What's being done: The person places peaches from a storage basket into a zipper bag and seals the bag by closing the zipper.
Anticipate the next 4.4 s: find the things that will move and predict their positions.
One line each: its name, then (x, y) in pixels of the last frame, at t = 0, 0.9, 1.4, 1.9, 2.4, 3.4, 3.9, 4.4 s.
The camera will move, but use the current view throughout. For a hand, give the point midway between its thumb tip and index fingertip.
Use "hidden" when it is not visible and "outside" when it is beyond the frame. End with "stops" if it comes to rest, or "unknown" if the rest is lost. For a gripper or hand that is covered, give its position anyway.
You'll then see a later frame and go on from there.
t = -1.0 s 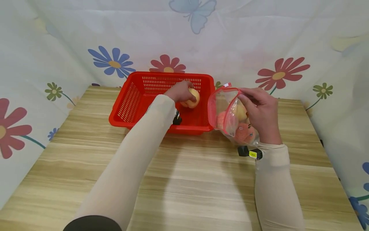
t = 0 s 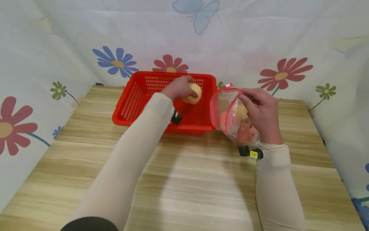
yellow peach: (194, 94) (192, 96) (195, 97) (199, 100) (206, 102) (218, 107) (222, 107) (225, 108)
left hand: (193, 91) (190, 92) (192, 94) (197, 98) (203, 100) (216, 105) (219, 105) (218, 108)

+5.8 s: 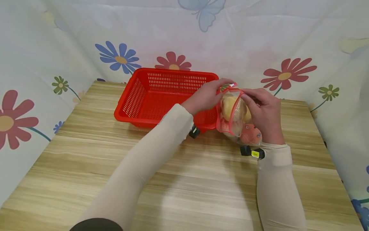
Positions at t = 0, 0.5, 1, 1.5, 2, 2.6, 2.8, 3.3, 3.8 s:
yellow peach: (233, 108) (233, 108) (233, 108) (229, 113) (230, 111) (242, 99) (245, 102) (247, 111) (245, 112)
clear zipper bag with red seal: (238, 119) (239, 119) (239, 119) (246, 118) (246, 117) (262, 109) (267, 111) (267, 120) (266, 120)
left hand: (226, 91) (226, 93) (222, 92) (222, 93) (220, 90) (225, 75) (231, 74) (239, 83) (237, 87)
right hand: (237, 93) (236, 94) (235, 107) (223, 141) (240, 139) (305, 115) (326, 104) (327, 102) (308, 90)

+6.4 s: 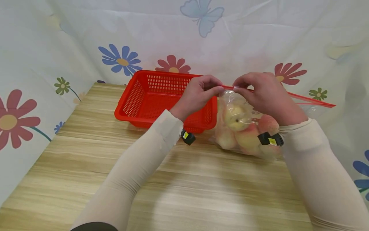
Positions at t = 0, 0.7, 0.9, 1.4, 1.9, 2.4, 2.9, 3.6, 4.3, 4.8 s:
right hand: (230, 90) (235, 92) (236, 93) (240, 93) (243, 95) (247, 96) (250, 96) (257, 97) (262, 98) (268, 101)

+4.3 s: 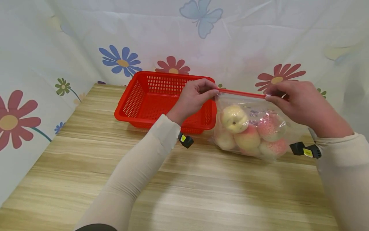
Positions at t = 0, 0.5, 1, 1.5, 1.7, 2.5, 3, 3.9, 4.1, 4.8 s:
right hand: (261, 99) (267, 101) (271, 101) (276, 102) (279, 102) (288, 102) (295, 103) (309, 103) (313, 103) (316, 103)

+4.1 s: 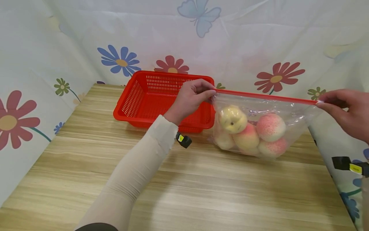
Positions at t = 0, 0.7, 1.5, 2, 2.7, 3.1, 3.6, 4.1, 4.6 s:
yellow peach: (233, 119) (233, 119) (237, 106) (237, 102) (239, 103) (240, 103) (256, 106) (277, 120) (289, 146)
clear zipper bag with red seal: (259, 124) (259, 123) (258, 124) (239, 124) (228, 127) (229, 127) (239, 128) (253, 129) (261, 147)
left hand: (212, 92) (214, 90) (230, 72) (238, 69) (238, 70) (238, 71) (210, 115) (220, 109) (231, 111)
right hand: (312, 101) (315, 102) (304, 129) (250, 132) (242, 80) (238, 83) (255, 85) (289, 103) (308, 122)

